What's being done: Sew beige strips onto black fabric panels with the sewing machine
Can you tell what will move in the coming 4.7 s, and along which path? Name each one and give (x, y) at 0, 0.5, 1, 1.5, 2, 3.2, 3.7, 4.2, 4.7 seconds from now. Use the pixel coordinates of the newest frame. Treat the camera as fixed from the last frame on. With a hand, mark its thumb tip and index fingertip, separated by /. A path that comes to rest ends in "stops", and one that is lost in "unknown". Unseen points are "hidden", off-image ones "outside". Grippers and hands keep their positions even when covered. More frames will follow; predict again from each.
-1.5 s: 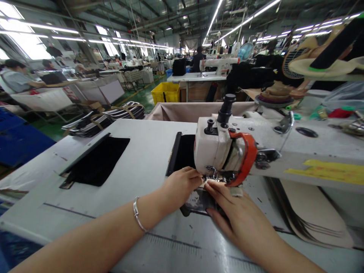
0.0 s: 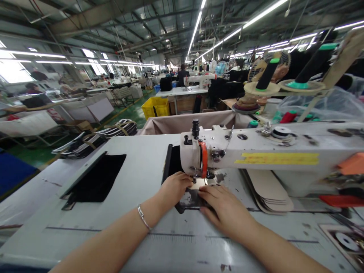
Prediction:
black zippered fabric panel: (97, 179) (97, 179) (97, 179) (97, 179) (97, 179) (97, 179) (97, 179) (102, 177) (164, 228)
beige rounded strip: (267, 186) (267, 186) (273, 186) (276, 186) (205, 231) (201, 224) (201, 214) (201, 212) (198, 227)
right hand: (206, 205)/(200, 197) (261, 190)/(257, 179) (271, 187)/(267, 180) (287, 188)/(281, 177) (227, 251)/(207, 233) (213, 198)/(202, 193) (212, 206)/(202, 195) (211, 206)/(202, 195) (204, 207)/(194, 196)

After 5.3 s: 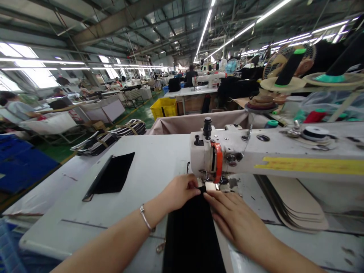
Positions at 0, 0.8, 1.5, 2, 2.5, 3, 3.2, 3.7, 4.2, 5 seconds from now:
black zippered fabric panel: (191, 234) (189, 225) (191, 232) (191, 233) (186, 235) (185, 232) (185, 233) (186, 233) (189, 222) (188, 213)
beige rounded strip: (221, 237) (218, 230) (220, 237) (219, 238) (220, 242) (218, 237) (218, 237) (217, 236) (216, 227) (215, 221)
left hand: (197, 192)/(196, 191) (197, 185)/(198, 187) outside outside (200, 201)/(205, 190) (199, 201)/(204, 190) (200, 202)/(204, 191) (200, 199)/(204, 191) outside (205, 238)/(213, 222)
right hand: (215, 214)/(204, 196) (216, 213)/(205, 193) (223, 241)/(208, 219) (222, 242)/(208, 220) (221, 244)/(207, 220) (223, 243)/(207, 219) (222, 242)/(207, 219) (220, 239)/(207, 219) outside/(216, 253) outside/(213, 263)

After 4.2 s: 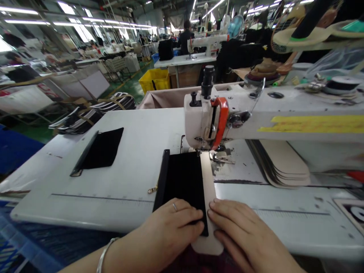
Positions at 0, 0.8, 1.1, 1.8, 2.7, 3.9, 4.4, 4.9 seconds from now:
black zippered fabric panel: (182, 189) (181, 181) (181, 172) (180, 152) (177, 142) (177, 137) (176, 132) (175, 110)
beige rounded strip: (209, 191) (208, 186) (206, 176) (204, 161) (204, 158) (203, 156) (198, 158) hidden
left hand: (198, 240)/(207, 233) (198, 201)/(206, 187) (196, 187)/(205, 177) (195, 185)/(201, 180) (194, 171)/(198, 171) (192, 159)/(197, 161) (191, 158)/(196, 157) (186, 159)/(192, 151)
right hand: (221, 230)/(207, 211) (217, 229)/(204, 219) (214, 215)/(201, 204) (212, 191)/(200, 182) (208, 177)/(199, 167) (205, 172)/(196, 163) unknown

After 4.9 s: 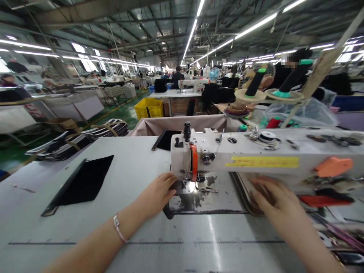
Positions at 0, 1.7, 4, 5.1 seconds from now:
beige rounded strip: (254, 190) (203, 252) (188, 194) (191, 233)
left hand: (174, 189)/(181, 180) (185, 257)/(199, 235) (182, 193)/(186, 181) (183, 201)/(186, 188)
right hand: (254, 190)/(253, 180) (227, 265)/(207, 242) (191, 211)/(186, 202) (206, 212)/(190, 205)

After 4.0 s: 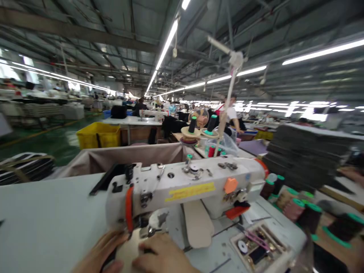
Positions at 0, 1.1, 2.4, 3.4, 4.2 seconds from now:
beige rounded strip: (132, 254) outside outside outside outside
left hand: (124, 255)/(132, 234) (122, 269)/(129, 245) outside (121, 248)/(122, 252) outside
right hand: outside/(129, 268) (152, 272)/(131, 271) outside outside/(127, 257) outside

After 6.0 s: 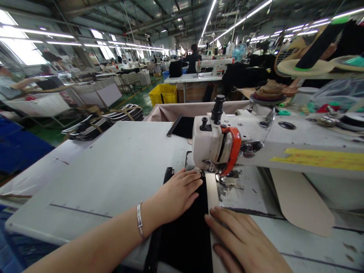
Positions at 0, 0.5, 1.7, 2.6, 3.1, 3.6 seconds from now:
black zippered fabric panel: (181, 224) (185, 206) (185, 186) (184, 161) (182, 152) (181, 151)
beige rounded strip: (216, 225) (216, 213) (213, 197) (210, 179) stops
left hand: (199, 196)/(205, 184) (208, 260)/(213, 239) (202, 240)/(208, 237) (199, 197)/(205, 196) (200, 185)/(204, 183) (200, 184)/(204, 181)
right hand: (223, 242)/(209, 220) (228, 258)/(212, 233) (223, 239)/(208, 229) (216, 204)/(204, 190) (214, 197)/(204, 182) (213, 194)/(204, 179)

